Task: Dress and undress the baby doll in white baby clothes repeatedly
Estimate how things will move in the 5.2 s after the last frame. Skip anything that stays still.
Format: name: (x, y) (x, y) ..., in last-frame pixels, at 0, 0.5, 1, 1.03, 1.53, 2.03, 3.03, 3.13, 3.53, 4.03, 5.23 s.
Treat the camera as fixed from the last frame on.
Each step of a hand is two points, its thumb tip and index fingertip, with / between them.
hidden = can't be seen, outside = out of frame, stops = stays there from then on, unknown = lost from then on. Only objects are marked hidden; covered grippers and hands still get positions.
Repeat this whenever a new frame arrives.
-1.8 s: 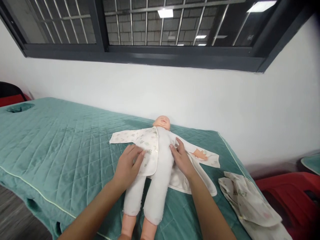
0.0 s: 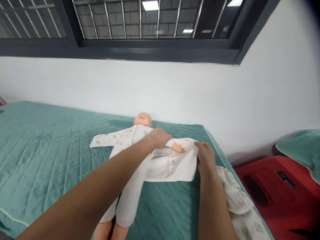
baby doll: (136, 170) (136, 176) (137, 166) (137, 165) (137, 165) (137, 165) (137, 165) (137, 165) (137, 167) (142, 159) (128, 163)
white patterned baby shirt: (155, 160) (152, 156) (147, 150) (148, 150) (130, 152) (137, 152) (130, 153) (130, 153) (135, 150) (144, 141) (144, 142)

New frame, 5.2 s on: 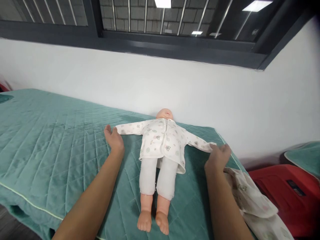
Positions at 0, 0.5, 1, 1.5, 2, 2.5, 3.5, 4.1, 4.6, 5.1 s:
white patterned baby shirt: (163, 141) (163, 141) (165, 141) (163, 141) (164, 142) (177, 146) (191, 174) stops
white patterned baby pants: (253, 201) (253, 201) (253, 201) (253, 201) (253, 201) (253, 201) (238, 187) (198, 202) (173, 174) (141, 197)
left hand: (117, 126)/(112, 122) (141, 156)/(144, 145) (142, 159)/(144, 156) (134, 156)/(136, 155) (146, 149)/(148, 148) (122, 137)/(127, 138) (119, 167)/(110, 184) outside/(211, 231) outside/(219, 193) unknown
right hand: (209, 143)/(221, 139) (178, 168)/(181, 155) (189, 169)/(189, 167) (190, 170)/(191, 167) (179, 167)/(177, 158) (196, 160)/(193, 164) (244, 213)/(253, 196) (220, 234)/(207, 216) unknown

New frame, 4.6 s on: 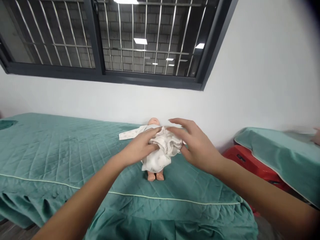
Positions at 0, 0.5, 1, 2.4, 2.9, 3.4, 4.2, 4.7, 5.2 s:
white patterned baby pants: (162, 148) (146, 157) (152, 172) (154, 174) (152, 177) (152, 175) (154, 172) (157, 173) (155, 188)
left hand: (158, 142)/(168, 129) (134, 117)/(137, 115) (159, 145)/(156, 146) (157, 141)/(162, 145) (158, 151)/(160, 147) (158, 157)/(161, 152) (153, 149)/(158, 149) (161, 157)/(163, 154) (159, 166)/(159, 167)
right hand: (176, 140)/(167, 129) (176, 128)/(168, 127) (161, 137)/(156, 137) (164, 140)/(159, 142) (157, 159)/(153, 159) (161, 154)/(155, 155) (163, 152)/(154, 153) (172, 150)/(165, 146) unknown

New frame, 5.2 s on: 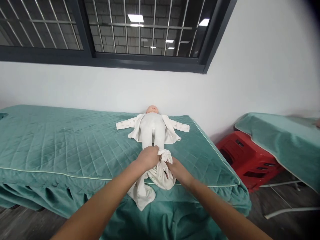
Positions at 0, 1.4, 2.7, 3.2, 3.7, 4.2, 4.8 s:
white patterned baby pants: (155, 175) (152, 159) (146, 147) (147, 146) (147, 147) (150, 144) (152, 148)
left hand: (158, 154)/(158, 154) (162, 137)/(163, 137) (146, 127)/(147, 128) (148, 134)/(151, 132) (146, 128)/(146, 130) (146, 130)/(147, 131) (147, 138)/(150, 137)

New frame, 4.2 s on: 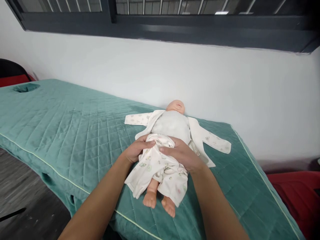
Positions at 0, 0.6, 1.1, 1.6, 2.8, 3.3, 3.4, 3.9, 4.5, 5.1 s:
white patterned baby pants: (158, 168) (159, 181) (170, 205) (160, 196) (157, 187) (157, 185) (155, 184) (158, 175) (160, 176) (162, 167)
left hand: (157, 143)/(160, 142) (154, 164)/(161, 159) (154, 216)/(157, 195) (136, 196)/(134, 199) (143, 160)/(143, 164) (147, 141)/(147, 149) (149, 138)/(148, 146) (153, 134)/(152, 139) (147, 175)/(144, 184) (143, 148)/(142, 152)
right hand: (160, 148)/(153, 139) (160, 162)/(160, 157) (166, 172)/(161, 170) (160, 176)/(161, 172) (158, 171)/(154, 162) (160, 168)/(153, 150) (160, 165)/(154, 148) (160, 154)/(154, 143) (161, 149)/(156, 141) (166, 145)/(163, 144)

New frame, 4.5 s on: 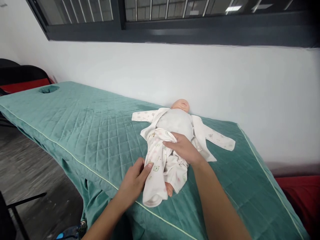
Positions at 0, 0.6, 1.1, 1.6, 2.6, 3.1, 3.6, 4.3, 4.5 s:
white patterned baby shirt: (198, 133) (198, 133) (198, 133) (198, 133) (198, 131) (196, 127) stops
white patterned baby pants: (162, 165) (164, 158) (165, 161) stops
left hand: (150, 162)/(148, 171) (148, 141)/(147, 145) (148, 144)/(145, 154) (142, 123)/(142, 126) (141, 117)/(139, 120) (165, 135)/(166, 138) (159, 144)/(159, 142) (159, 142)/(158, 136) (160, 142)/(162, 139)
right hand: (164, 141)/(160, 135) (168, 138)/(166, 138) (163, 153)/(157, 137) (168, 144)/(165, 142) (167, 144)/(163, 139) (177, 132)/(169, 135) (170, 135)/(166, 137) (166, 138)/(165, 141) (166, 141)/(167, 139)

